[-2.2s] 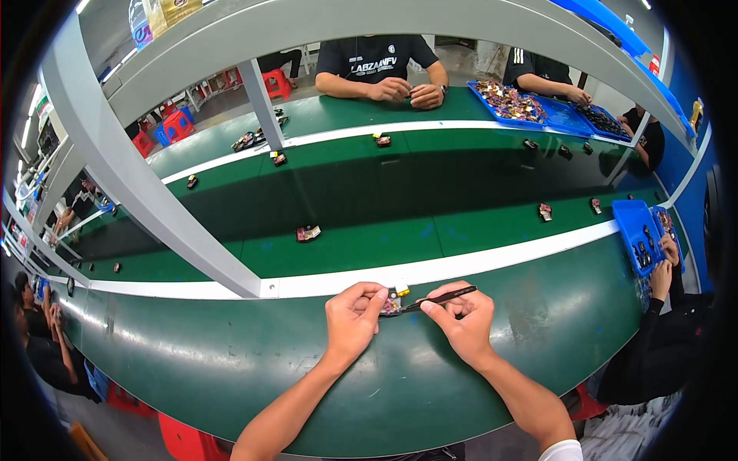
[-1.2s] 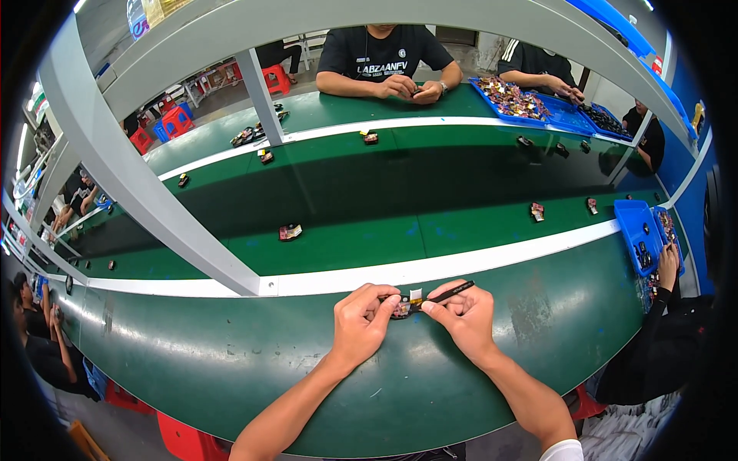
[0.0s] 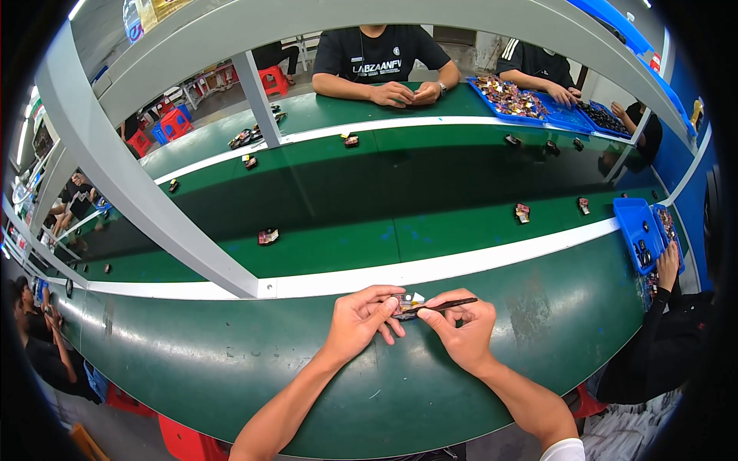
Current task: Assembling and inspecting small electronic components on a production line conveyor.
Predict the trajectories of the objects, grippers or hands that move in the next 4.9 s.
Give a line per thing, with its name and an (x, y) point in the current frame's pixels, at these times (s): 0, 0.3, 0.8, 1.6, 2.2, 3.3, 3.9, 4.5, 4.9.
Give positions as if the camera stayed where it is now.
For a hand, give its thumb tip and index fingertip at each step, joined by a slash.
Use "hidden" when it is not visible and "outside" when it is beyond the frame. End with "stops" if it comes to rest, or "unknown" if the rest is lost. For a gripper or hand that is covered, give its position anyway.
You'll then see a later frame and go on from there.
black tweezers: (442, 305) (440, 306) (439, 306) (435, 317) (429, 327) (427, 322) (428, 309) (413, 321) (413, 322)
small black circuit module with yellow-taped battery: (407, 305) (407, 305) (406, 304) (402, 303) (401, 307) (405, 309) (359, 250) (291, 243) (291, 243)
small black circuit module with yellow-taped battery: (522, 213) (522, 213) (522, 213) (522, 213) (522, 213) (522, 213) (522, 213) (522, 213) (474, 229)
left hand: (394, 301)/(404, 291) (394, 300)/(403, 291) (392, 300)/(401, 290) (397, 305)/(403, 292) (399, 309)/(400, 296) (397, 301)/(402, 295) (349, 245)/(354, 244) (447, 209)/(452, 203) (443, 218)/(444, 214)
right hand: (424, 309)/(430, 302) (423, 310)/(430, 303) (422, 310)/(429, 303) (419, 317)/(423, 313) (413, 324)/(415, 324) (412, 320)/(418, 317) (418, 310)/(425, 304) (408, 320)/(412, 316) (406, 321)/(410, 316)

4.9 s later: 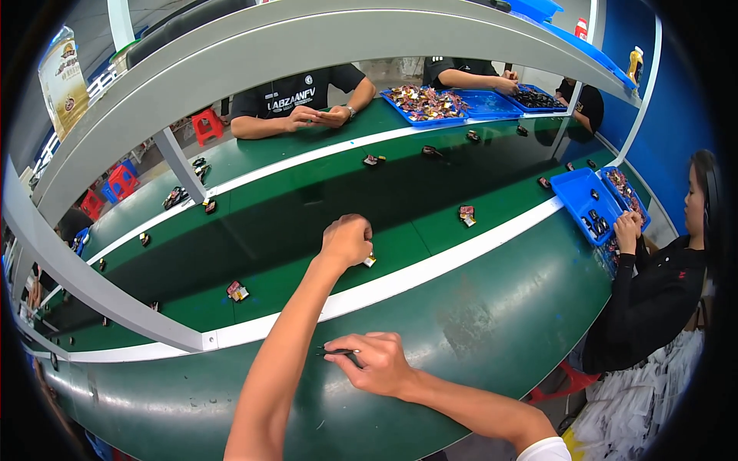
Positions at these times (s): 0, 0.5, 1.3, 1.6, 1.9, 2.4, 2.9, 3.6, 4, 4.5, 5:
black tweezers: (340, 353) (338, 350) (369, 324) (368, 323) (367, 324) (369, 321) (369, 326) (368, 333) (367, 334) (364, 339) (365, 344)
small black circuit module with yellow-taped battery: (369, 258) (313, 305) (297, 337) (300, 336) (304, 337) (307, 338) (313, 339) (313, 340) (316, 340) stops
left hand: (364, 243)/(365, 238) (304, 291)/(307, 290) (320, 326)/(322, 319) (321, 327)/(322, 319) (321, 328)/(322, 320) (325, 330)/(326, 320) stops
right hand: (334, 353)/(335, 348) (330, 353)/(333, 347) (354, 332)/(360, 325) (354, 331)/(360, 323) (354, 331)/(359, 323) (353, 330)/(358, 321) (353, 335)/(358, 328) (352, 339)/(356, 335) (351, 340)/(356, 338) (349, 344)/(353, 339) (350, 347)/(350, 345)

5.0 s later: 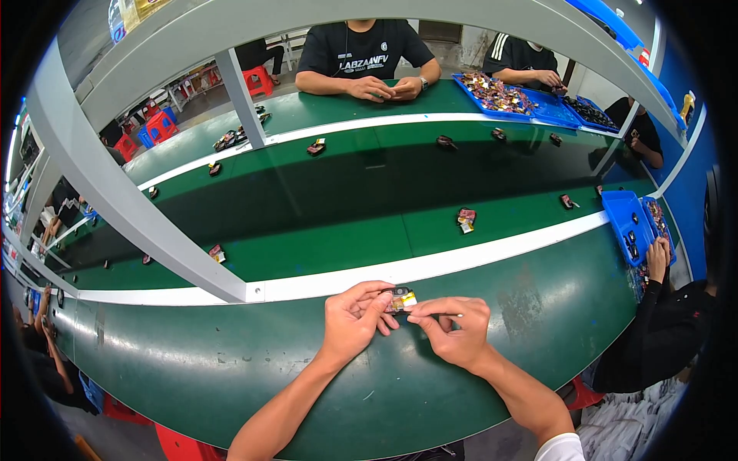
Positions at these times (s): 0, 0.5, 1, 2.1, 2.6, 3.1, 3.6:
black tweezers: (432, 315) (426, 317) (413, 313) (417, 312) (428, 308) stops
small black circuit module with yellow-taped battery: (401, 300) (398, 294) hidden (305, 235) stops
small black circuit module with yellow-taped battery: (466, 219) (466, 219) (466, 219) (386, 305) (384, 315) stops
left hand: (388, 295)/(395, 286) (385, 288)/(388, 281) (346, 199)/(340, 199) (365, 294)/(365, 288) (375, 309)/(375, 302) stops

